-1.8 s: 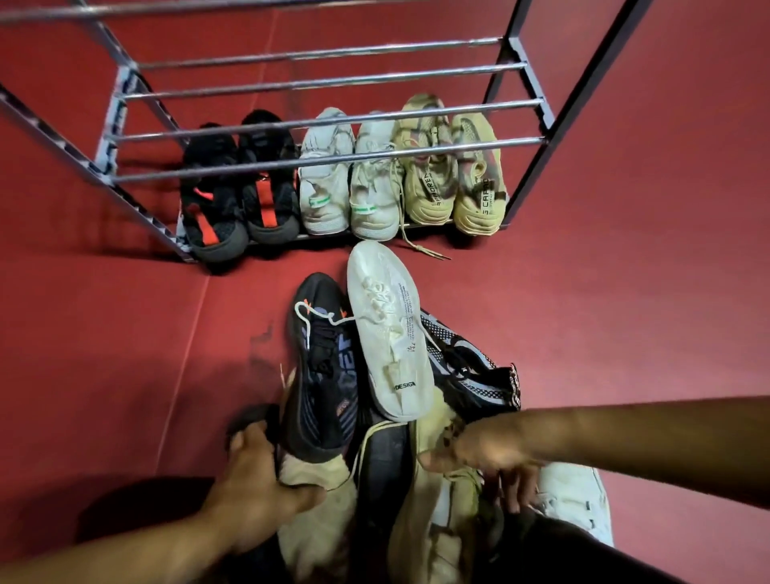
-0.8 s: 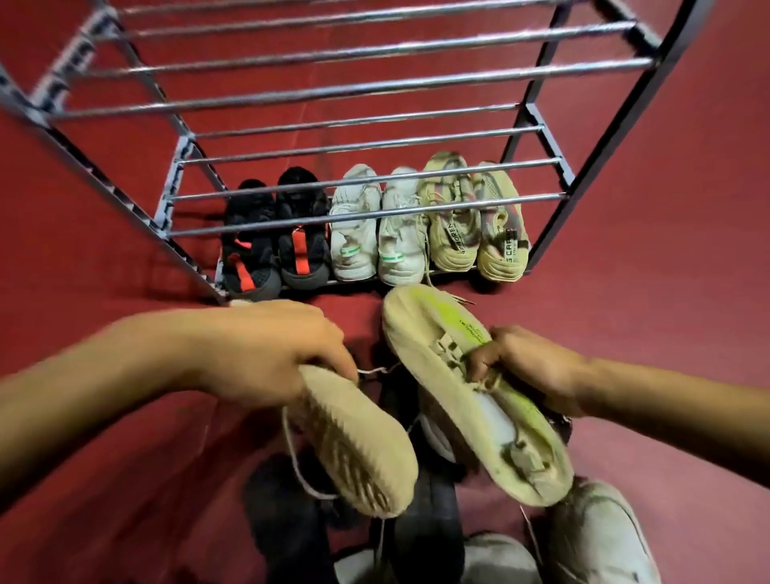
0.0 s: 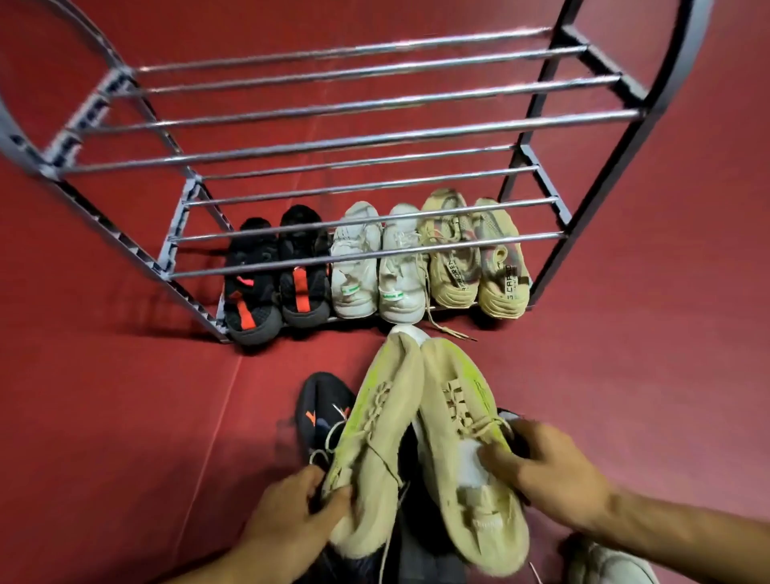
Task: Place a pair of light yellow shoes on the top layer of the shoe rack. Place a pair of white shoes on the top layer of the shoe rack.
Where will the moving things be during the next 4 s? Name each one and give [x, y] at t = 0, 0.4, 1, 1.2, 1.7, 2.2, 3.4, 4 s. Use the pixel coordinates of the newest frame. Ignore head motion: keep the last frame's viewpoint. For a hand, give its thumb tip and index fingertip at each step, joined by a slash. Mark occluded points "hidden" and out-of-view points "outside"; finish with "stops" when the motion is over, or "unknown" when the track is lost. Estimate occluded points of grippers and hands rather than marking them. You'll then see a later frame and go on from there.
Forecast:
light yellow sneaker: [373, 440] [277, 326] [252, 212] [251, 210] [200, 204] stops
light yellow sneaker: [469, 452] [408, 316] [326, 207] [315, 203] [264, 204] stops
white sneaker: [409, 334] [409, 334] [409, 334] [409, 334] [409, 334] [409, 334] [472, 413] [454, 434]
left hand: [355, 494]/[337, 503] [229, 386]/[222, 392] [269, 259]/[225, 228] [286, 273]/[255, 235] [227, 266]/[201, 243] [228, 300]/[199, 267] [369, 536]/[344, 518] outside
right hand: [483, 455]/[494, 459] [424, 308]/[440, 337] [312, 248]/[352, 200] [286, 262]/[333, 204] [248, 270]/[282, 233] [326, 263]/[323, 247] [472, 465]/[481, 424] [452, 409]/[461, 386]

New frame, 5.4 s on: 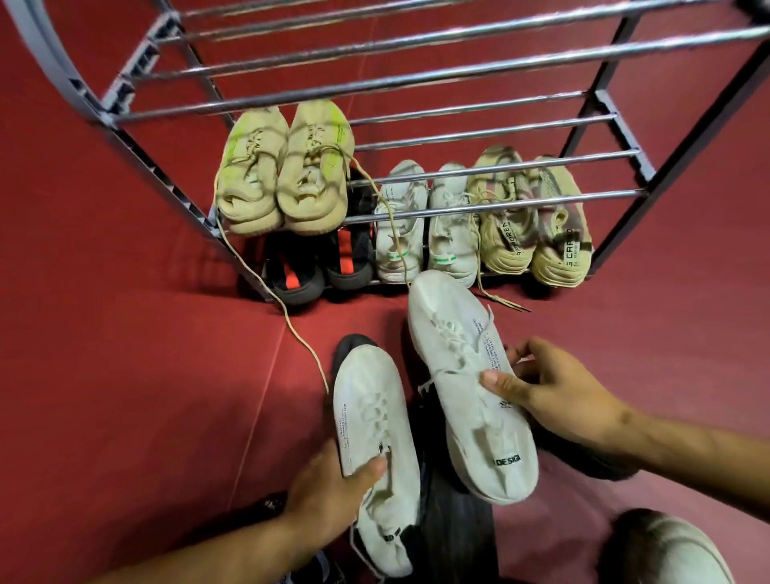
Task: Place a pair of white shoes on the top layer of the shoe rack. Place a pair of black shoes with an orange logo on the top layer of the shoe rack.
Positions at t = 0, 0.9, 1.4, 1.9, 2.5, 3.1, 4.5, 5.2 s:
white sneaker: [472, 385] [439, 417] [543, 230] [530, 161] [571, 128] [598, 130] stops
white sneaker: [378, 455] [388, 419] [458, 233] [463, 154] [517, 102] [534, 105] [520, 127] [520, 127]
black shoe with orange logo: [455, 518] [455, 518] [455, 518] [455, 518] [455, 518] [455, 518] [447, 477] [462, 397]
black shoe with white pattern: [577, 448] [577, 448] [577, 448] [577, 448] [577, 448] [577, 448] [547, 428] [531, 423]
left hand: [385, 459]/[362, 450] [371, 407]/[380, 415] [422, 208]/[413, 253] [429, 145]/[422, 159] [568, 161]/[517, 165] [569, 178]/[529, 166] [451, 442]/[412, 428] [485, 452]/[478, 408]
right hand: [478, 377]/[503, 368] [460, 408]/[480, 423] [584, 198]/[589, 231] [592, 145]/[587, 151] [579, 162]/[615, 130] [588, 178]/[661, 152] [536, 432]/[570, 413] [542, 421]/[558, 415]

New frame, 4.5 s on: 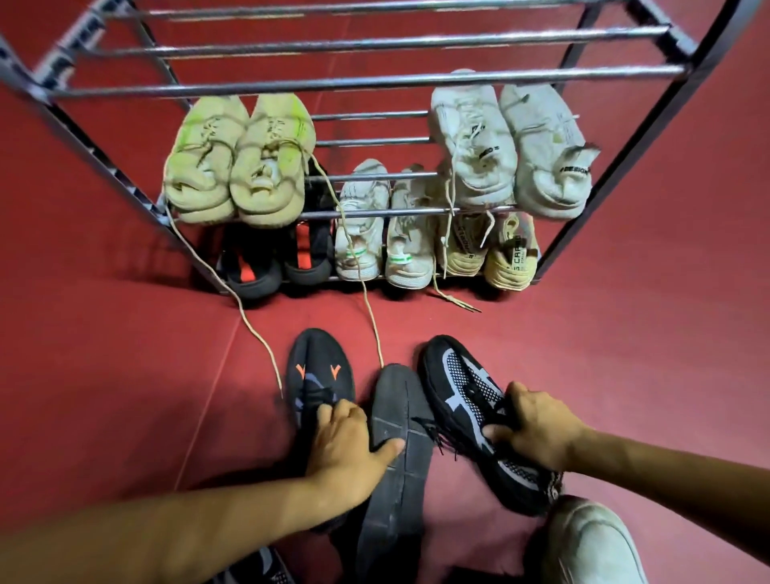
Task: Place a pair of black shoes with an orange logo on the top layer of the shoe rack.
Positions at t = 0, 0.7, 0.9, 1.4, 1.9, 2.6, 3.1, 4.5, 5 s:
black shoe with orange logo: [318, 397] [318, 397] [322, 426] [348, 405] [422, 400] [424, 412] [436, 63] outside hidden
black shoe with orange logo: [395, 470] [413, 393] [422, 380] [416, 368] [344, 459] [353, 431] [209, 198] outside hidden
black shoe with white pattern: [487, 421] [474, 418] [493, 394] [507, 374] stops
left hand: [402, 436]/[366, 423] [430, 445]/[426, 403] [359, 427]/[336, 383] [331, 416]/[314, 430] [393, 408]/[388, 414] [298, 425]/[294, 437] [121, 95]/[139, 132] [163, 20]/[125, 46] unknown
right hand: [481, 426]/[513, 408] [488, 416]/[502, 410] [516, 396]/[528, 388] [440, 391]/[465, 357] [444, 418]/[440, 447] [444, 420]/[454, 431] outside/[493, 66] [286, 39]/[306, 1] unknown

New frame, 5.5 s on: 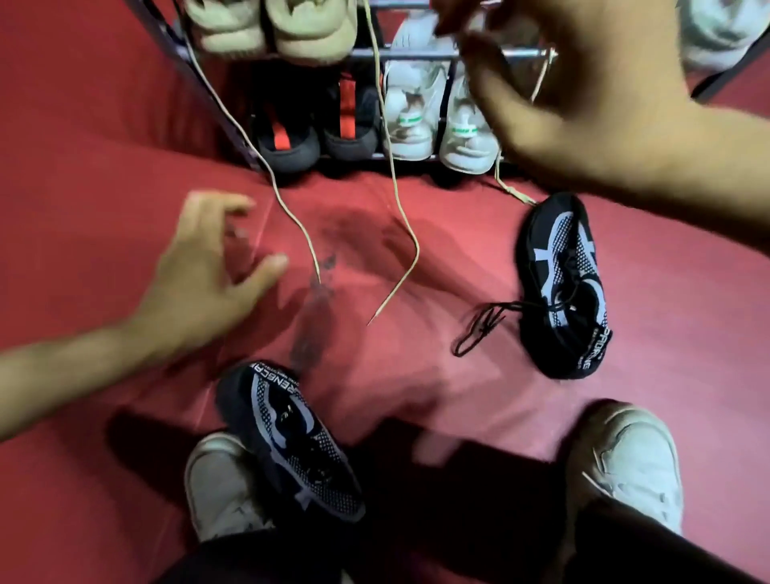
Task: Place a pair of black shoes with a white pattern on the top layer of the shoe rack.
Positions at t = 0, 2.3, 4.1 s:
black shoe with white pattern: [565, 287] [441, 230] hidden
black shoe with white pattern: [292, 443] [485, 354] hidden

